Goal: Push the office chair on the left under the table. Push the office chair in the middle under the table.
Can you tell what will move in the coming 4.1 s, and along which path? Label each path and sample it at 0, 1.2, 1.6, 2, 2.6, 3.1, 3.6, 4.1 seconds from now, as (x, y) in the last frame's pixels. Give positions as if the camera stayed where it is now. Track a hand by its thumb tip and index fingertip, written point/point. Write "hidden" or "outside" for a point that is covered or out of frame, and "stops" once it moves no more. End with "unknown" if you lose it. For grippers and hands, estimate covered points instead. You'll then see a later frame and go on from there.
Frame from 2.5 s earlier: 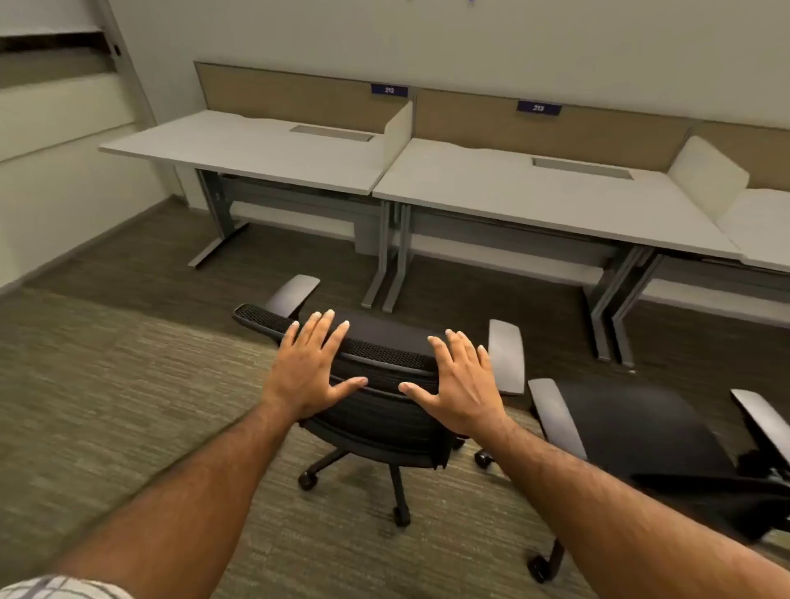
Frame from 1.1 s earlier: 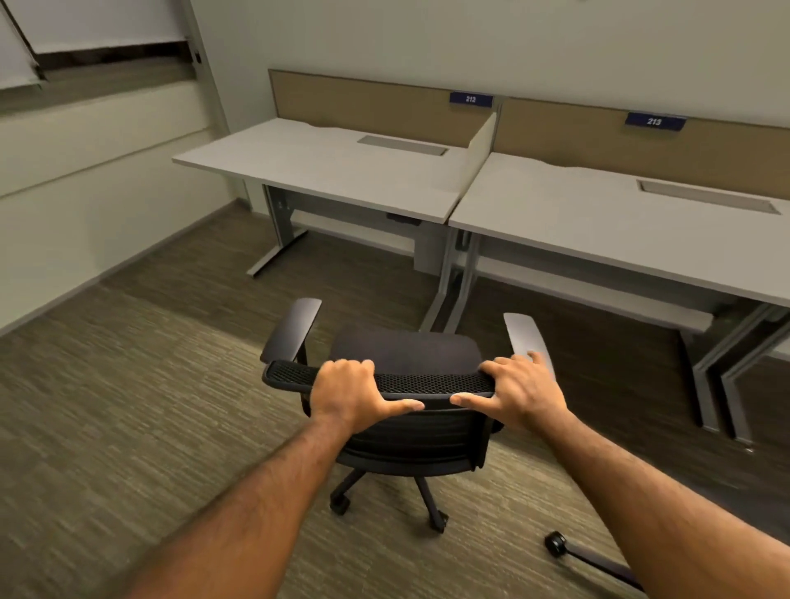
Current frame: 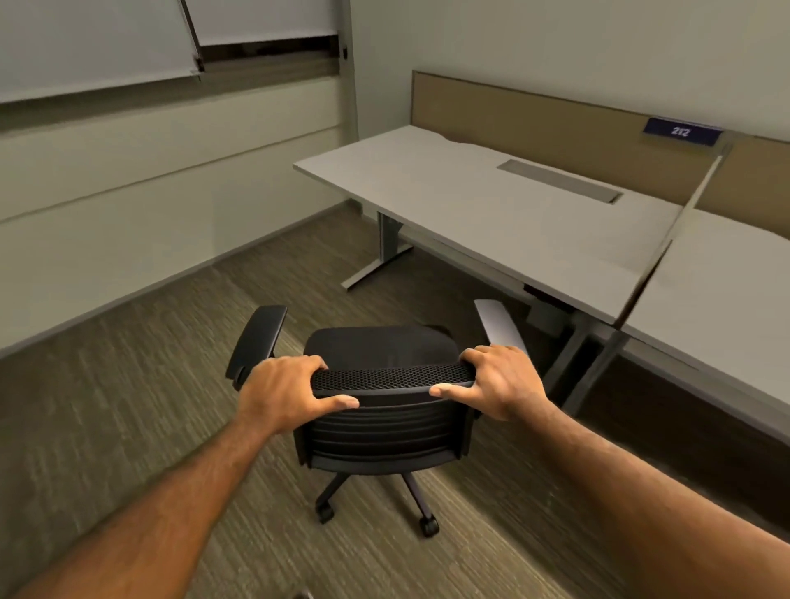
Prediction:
black mesh-back office chair: (380, 401) (279, 224) (265, 214) (249, 206) (238, 207) (328, 271) stops
left hand: (355, 394)/(326, 360) (224, 195)/(223, 191) (219, 178)/(219, 176) (213, 168)/(218, 168) (257, 169)/(269, 163) (319, 251)/(356, 232) (474, 473)/(560, 428) unknown
right hand: (425, 380)/(463, 369) (263, 200)/(294, 215) (246, 188)/(273, 201) (227, 181)/(254, 194) (260, 197)/(297, 200) (319, 285)/(384, 287) outside unknown

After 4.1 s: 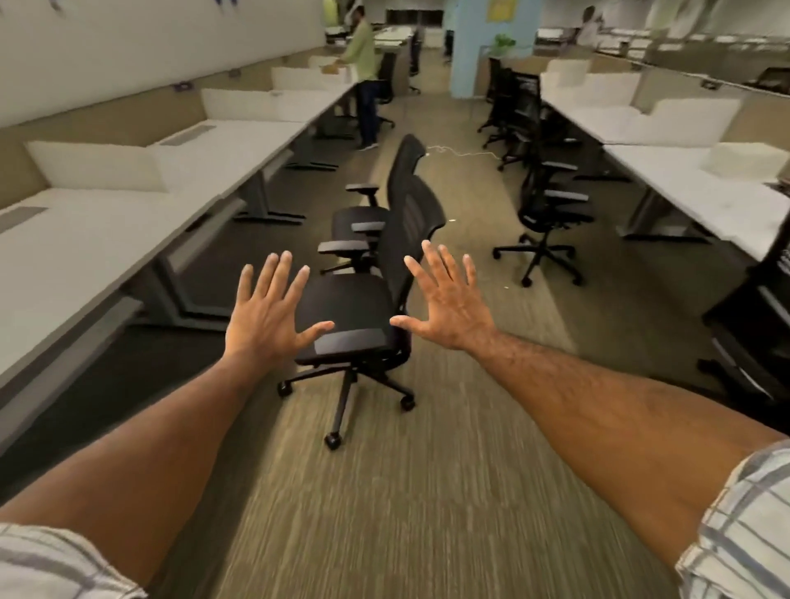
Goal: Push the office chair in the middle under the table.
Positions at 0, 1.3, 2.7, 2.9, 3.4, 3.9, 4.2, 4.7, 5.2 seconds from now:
black mesh-back office chair: (364, 309) (364, 309) (370, 291) (360, 288) (335, 284) (297, 298) (259, 317) (203, 337) (147, 360)
left hand: (330, 317)/(299, 268) (451, 201)/(423, 189) (425, 195)/(411, 219) (414, 195)/(397, 221) (384, 198)/(373, 224) (334, 216)/(325, 241) (294, 239)/(280, 268) (208, 285)/(177, 323) (108, 349)/(66, 402)
right hand: (394, 316)/(413, 257) (473, 194)/(468, 171) (403, 184)/(401, 193) (389, 185)/(386, 194) (354, 191)/(347, 202) (301, 207)/(296, 218) (265, 223)/(261, 239) (217, 265)/(198, 273) (156, 300)/(128, 310)

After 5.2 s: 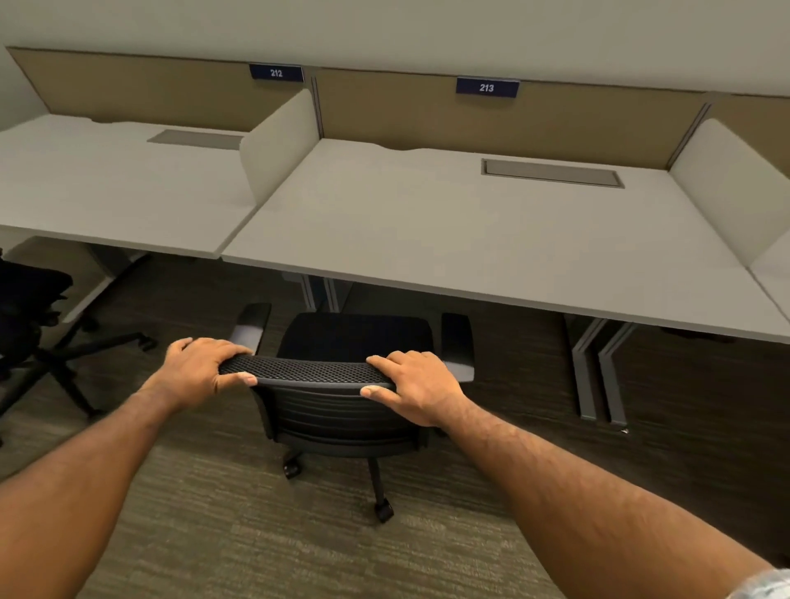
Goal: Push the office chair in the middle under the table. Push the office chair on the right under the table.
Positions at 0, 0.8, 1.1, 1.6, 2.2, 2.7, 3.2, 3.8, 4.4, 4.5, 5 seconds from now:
black mesh-back office chair: (352, 389) (316, 383) (307, 390) (378, 361) stops
left hand: (254, 373)/(250, 353) (219, 348)/(222, 319) (327, 351)/(334, 305) (663, 557)/(637, 416) outside outside unknown
right hand: (363, 386)/(373, 353) (324, 378)/(356, 350) (413, 396)/(451, 349) outside unknown

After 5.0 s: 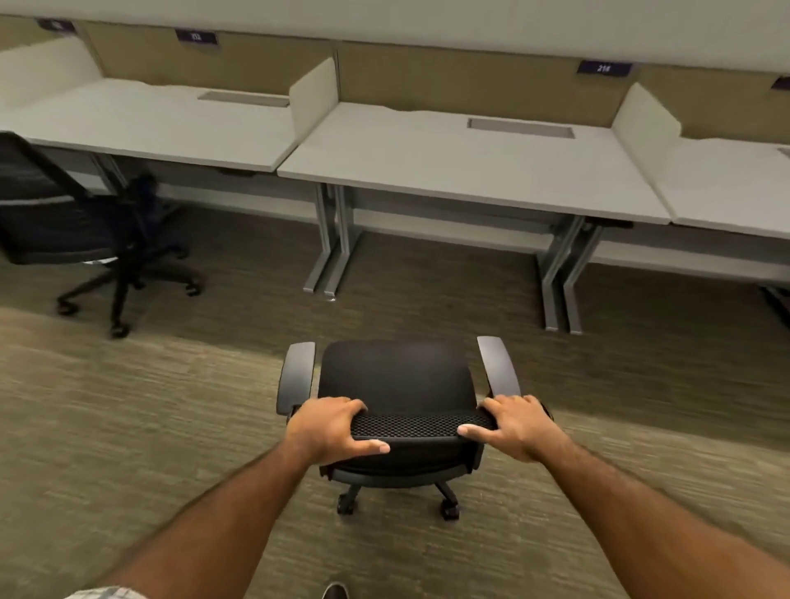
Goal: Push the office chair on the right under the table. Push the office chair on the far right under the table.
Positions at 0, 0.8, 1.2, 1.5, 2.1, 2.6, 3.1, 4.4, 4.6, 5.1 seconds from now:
black mesh-back office chair: (399, 414) (391, 332) (390, 285) (385, 256) (371, 221) (357, 203) (338, 187) hidden hidden hidden
left hand: (389, 446)/(363, 410) (376, 311)/(344, 306) (390, 261)/(359, 265) (393, 229)/(367, 234) (356, 197)/(344, 202) (339, 188)/(334, 193) (300, 159)/(290, 154) outside outside outside
right hand: (458, 426)/(480, 413) (439, 298)/(458, 306) (439, 245)/(451, 256) (432, 210)/(445, 227) (395, 194)/(414, 209) (379, 189)/(399, 200) (328, 146)/(347, 149) outside outside outside

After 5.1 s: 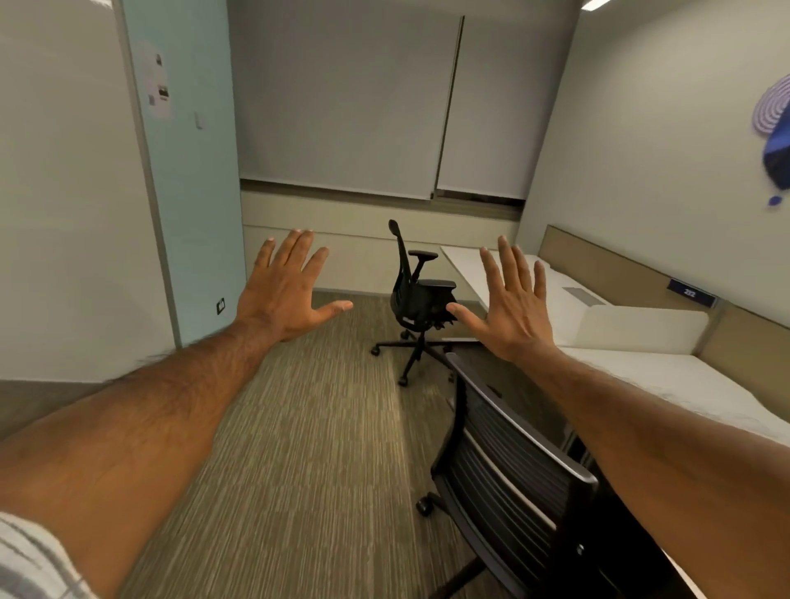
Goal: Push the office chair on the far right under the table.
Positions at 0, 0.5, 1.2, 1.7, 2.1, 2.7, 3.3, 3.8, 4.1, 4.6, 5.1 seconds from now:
black mesh-back office chair: (420, 300) (420, 300) (420, 300) (420, 300) (420, 300) (420, 300) (414, 298) (413, 298) (414, 300) (427, 308) (442, 321)
left hand: (348, 298)/(319, 246) (354, 246)/(336, 215) (344, 211)/(337, 195) (345, 199)/(342, 187) (364, 194)/(364, 184) (386, 206)/(392, 202) (387, 224)/(398, 230) (388, 227)/(396, 229) (388, 227)/(398, 230) (399, 229)/(411, 238) (415, 235)/(428, 244)
right hand: (448, 298)/(480, 246) (423, 254)/(444, 225) (403, 222)/(417, 205) (396, 207)/(411, 196) (407, 202)/(421, 194) (413, 211)/(428, 208) (389, 226)/(399, 240) (390, 230)/(396, 239) (391, 232)/(397, 240) (403, 238)/(410, 246) (419, 244)/(429, 256)

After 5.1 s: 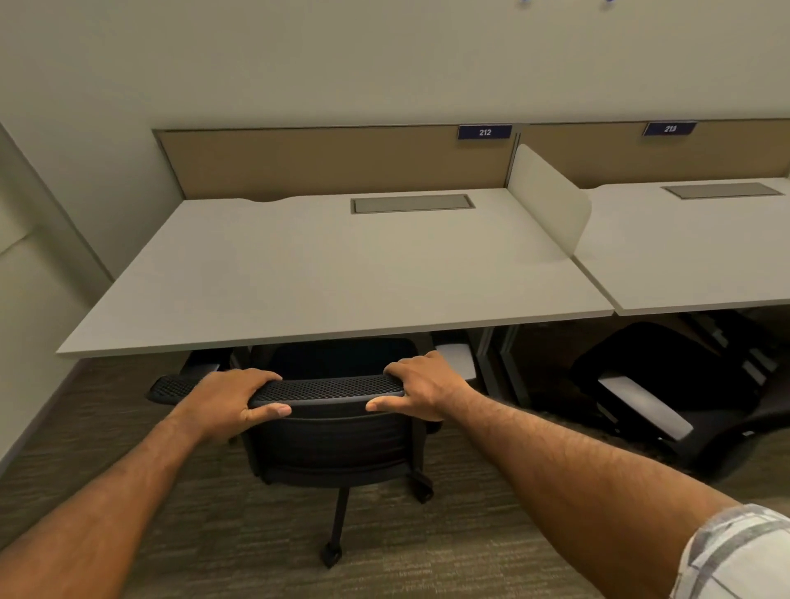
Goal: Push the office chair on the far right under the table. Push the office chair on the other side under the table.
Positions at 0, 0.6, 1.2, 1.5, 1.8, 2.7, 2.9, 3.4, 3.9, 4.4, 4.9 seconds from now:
black mesh-back office chair: (336, 420) (363, 391) (370, 379) (371, 376) (400, 379) stops
black mesh-back office chair: (679, 395) (679, 395) (679, 395) (679, 395) (679, 395) (679, 395) (679, 395) (679, 395) (679, 395) (696, 396) (679, 391)
left hand: (288, 403)/(283, 372) (323, 337)/(314, 324) (343, 317)/(333, 308) (349, 318)/(332, 304) (369, 286)/(353, 252) outside/(759, 152) outside outside outside outside outside
right hand: (366, 399)/(395, 384) (412, 335)/(419, 316) (418, 314)/(431, 298) (421, 314)/(434, 293) (442, 282)/(457, 244) outside outside outside outside outside outside

